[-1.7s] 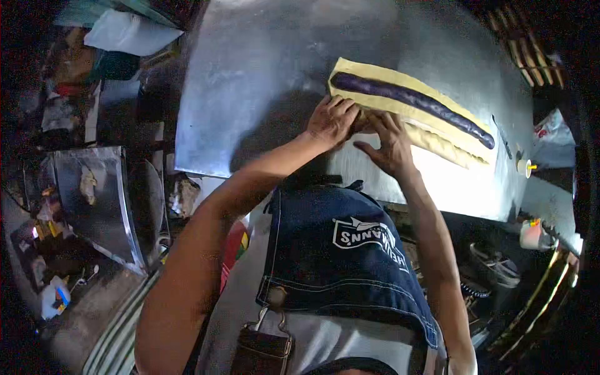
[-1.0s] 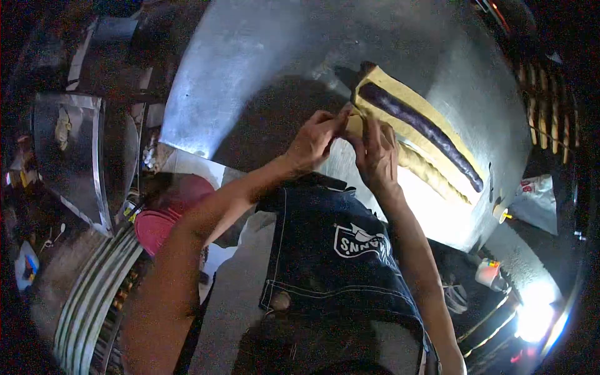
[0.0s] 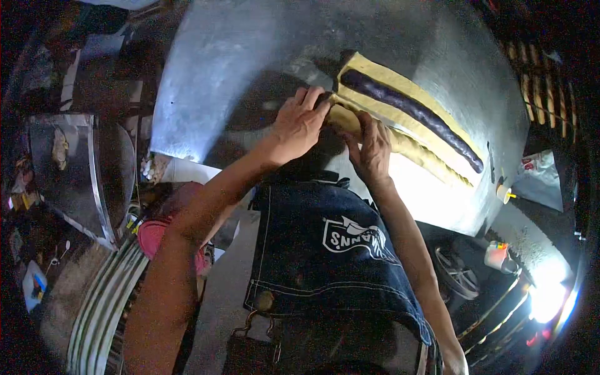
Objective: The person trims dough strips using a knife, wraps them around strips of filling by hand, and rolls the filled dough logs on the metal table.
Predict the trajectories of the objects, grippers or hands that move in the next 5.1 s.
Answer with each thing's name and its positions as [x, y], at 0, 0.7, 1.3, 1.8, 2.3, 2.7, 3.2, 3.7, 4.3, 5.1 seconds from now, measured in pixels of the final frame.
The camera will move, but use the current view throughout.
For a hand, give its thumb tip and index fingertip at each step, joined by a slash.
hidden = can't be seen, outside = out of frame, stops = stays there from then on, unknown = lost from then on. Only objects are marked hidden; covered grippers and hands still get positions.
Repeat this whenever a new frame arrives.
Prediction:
rolled yellow dough log: [403, 143] [411, 154] [416, 155] [420, 153] [420, 171] [429, 165] [446, 166] [459, 173] [459, 172] [428, 164]
left hand: [319, 121]/[330, 100] [325, 137]/[344, 111] [374, 152]/[379, 123] [409, 162]/[430, 147] [418, 187]/[434, 170] [435, 182]/[450, 163] [452, 186]/[466, 174] [461, 198]/[474, 185] [472, 187]/[471, 176] [435, 210]/[453, 186]
right hand: [347, 129]/[359, 110] [356, 147]/[363, 124] [392, 155]/[409, 137] [417, 161]/[430, 145] [421, 183]/[433, 167] [441, 177]/[452, 163] [456, 193]/[470, 181] [466, 199]/[476, 191] [472, 191]/[481, 182] [449, 214]/[464, 202]

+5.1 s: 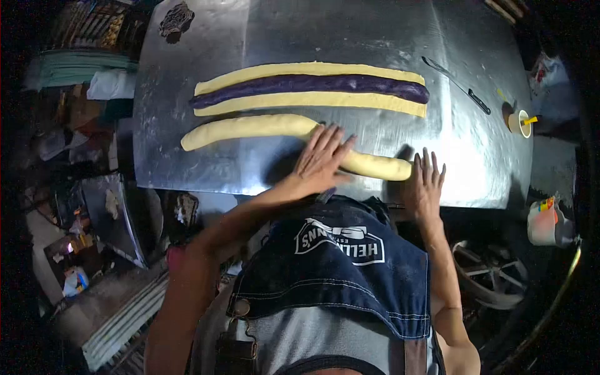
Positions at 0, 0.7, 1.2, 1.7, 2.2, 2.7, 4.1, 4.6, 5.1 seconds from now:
rolled yellow dough log: [298, 126] [292, 124] [256, 123] [230, 132] [242, 149] [285, 148] [332, 125] [322, 131] [241, 146]
left hand: [357, 178]/[361, 133] [294, 147]/[280, 115] [208, 143]/[197, 125] [195, 117]/[171, 102] [191, 140]/[171, 122] [241, 176]/[220, 144] [344, 143]/[335, 102] [350, 139]/[338, 105] [187, 122]/[179, 106]
right hand: [407, 180]/[418, 153] [401, 159]/[414, 143] [278, 135]/[282, 115] [246, 116]/[262, 85] [264, 152]/[256, 127] [340, 148]/[364, 123] [420, 124]/[446, 109] [430, 136]/[447, 121] [255, 139]/[267, 114]

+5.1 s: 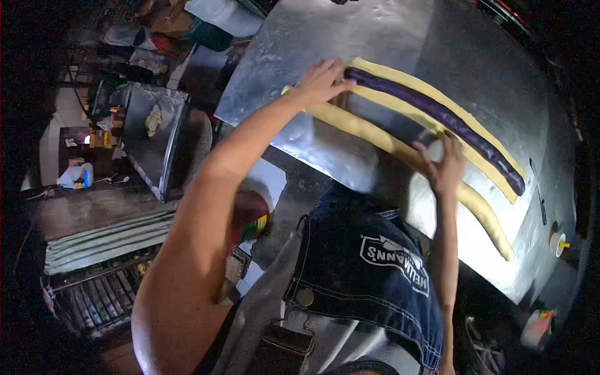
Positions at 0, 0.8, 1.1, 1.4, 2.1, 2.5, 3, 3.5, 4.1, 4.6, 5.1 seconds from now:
rolled yellow dough log: [403, 152] [405, 164] [393, 170] [396, 182] [379, 179] [385, 167] [399, 151] [404, 150] [420, 170] [390, 179] [390, 179]
left hand: [355, 90]/[348, 69] [302, 131]/[298, 108] [294, 132]/[295, 97] [386, 188]/[402, 153] [445, 218]/[461, 190] [360, 154]/[348, 125] [268, 108]/[261, 98] [266, 113]/[259, 90] [322, 76]/[316, 56] [334, 95]/[341, 84] [333, 85]/[344, 72]
right hand: [422, 156]/[443, 141] [378, 158]/[392, 143] [418, 180]/[426, 163] [445, 209]/[464, 192] [491, 253]/[507, 239] [464, 215]/[482, 196] [281, 125]/[281, 99] [277, 118]/[278, 98] [342, 106]/[347, 92] [363, 102]/[365, 96] [352, 90]/[353, 87]

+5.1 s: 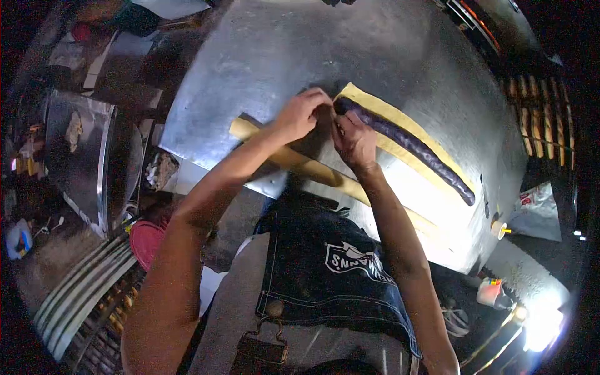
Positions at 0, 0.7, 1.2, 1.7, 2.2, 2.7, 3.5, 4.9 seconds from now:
dough strip with purple filling: [411, 143] [417, 147] [413, 142] [409, 141] [405, 138] [405, 141] [403, 134] [406, 140]
left hand: [318, 117]/[334, 104] [341, 110]/[352, 90] [377, 127]/[377, 109] [395, 146]/[412, 129] [407, 154]/[431, 144] [427, 166]/[439, 154] [440, 176]/[451, 161] [466, 197]/[471, 184]
right hand: [339, 125]/[339, 121] [371, 140]/[377, 137] [395, 133]/[404, 139] [416, 144]/[419, 150] [429, 158]/[431, 161] [443, 167]/[443, 171] [449, 189]/[451, 188] [466, 210]/[472, 208]

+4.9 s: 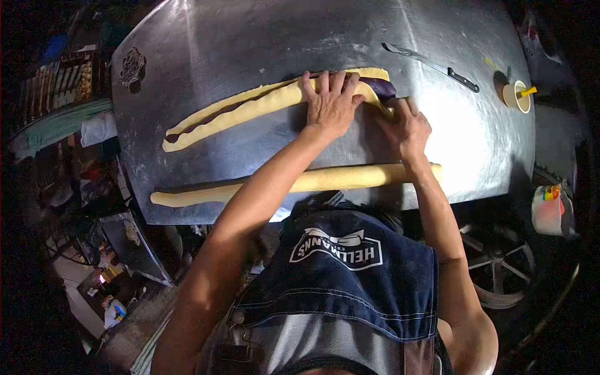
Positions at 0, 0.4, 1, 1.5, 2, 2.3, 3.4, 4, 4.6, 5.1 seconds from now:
dough strip with purple filling: [279, 96] [279, 98] [290, 92] [288, 94] [281, 97] [275, 99] [260, 108] [262, 106] [254, 105] [244, 107]
left hand: [362, 96]/[355, 74] [375, 107]/[379, 79] [387, 96]/[379, 81] [378, 87]/[372, 84] [368, 103]/[363, 80] [360, 92]/[353, 82] [302, 98]/[296, 90] [287, 101]/[277, 93] [258, 112]/[251, 101] [241, 120]/[233, 105]
right hand: [382, 112]/[391, 101] [390, 106]/[398, 91] [396, 111]/[403, 76] [394, 116]/[398, 81] [380, 96]/[377, 78] [375, 104]/[365, 81] [317, 102]/[312, 86] [299, 103]/[291, 87] [288, 96]/[286, 82] [245, 114]/[242, 97]

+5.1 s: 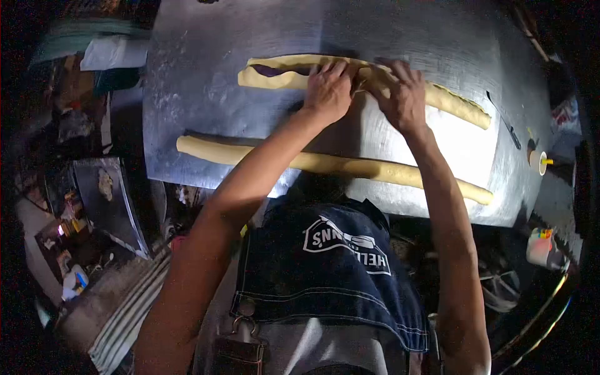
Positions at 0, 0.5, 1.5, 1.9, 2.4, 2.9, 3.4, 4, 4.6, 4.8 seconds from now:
dough strip with purple filling: [368, 77] [348, 76] [308, 64] [292, 64] [291, 65] [309, 65] [335, 69] [360, 69] [369, 71] [379, 74]
left hand: [353, 87]/[351, 68] [317, 86]/[310, 69] [260, 79]/[247, 58] [234, 90]/[218, 59] [237, 88]/[221, 61] [242, 85]/[243, 62] [273, 74]/[272, 50] [327, 78]/[327, 51] [362, 85]/[363, 56] [375, 75]/[370, 50]
right hand: [371, 85]/[374, 67] [333, 78]/[329, 59] [261, 75]/[259, 60] [249, 76]/[240, 55] [250, 72]/[244, 52] [259, 74]/[256, 56] [298, 76]/[291, 48] [348, 72]/[358, 49] [370, 86]/[378, 59] [393, 93]/[404, 65]

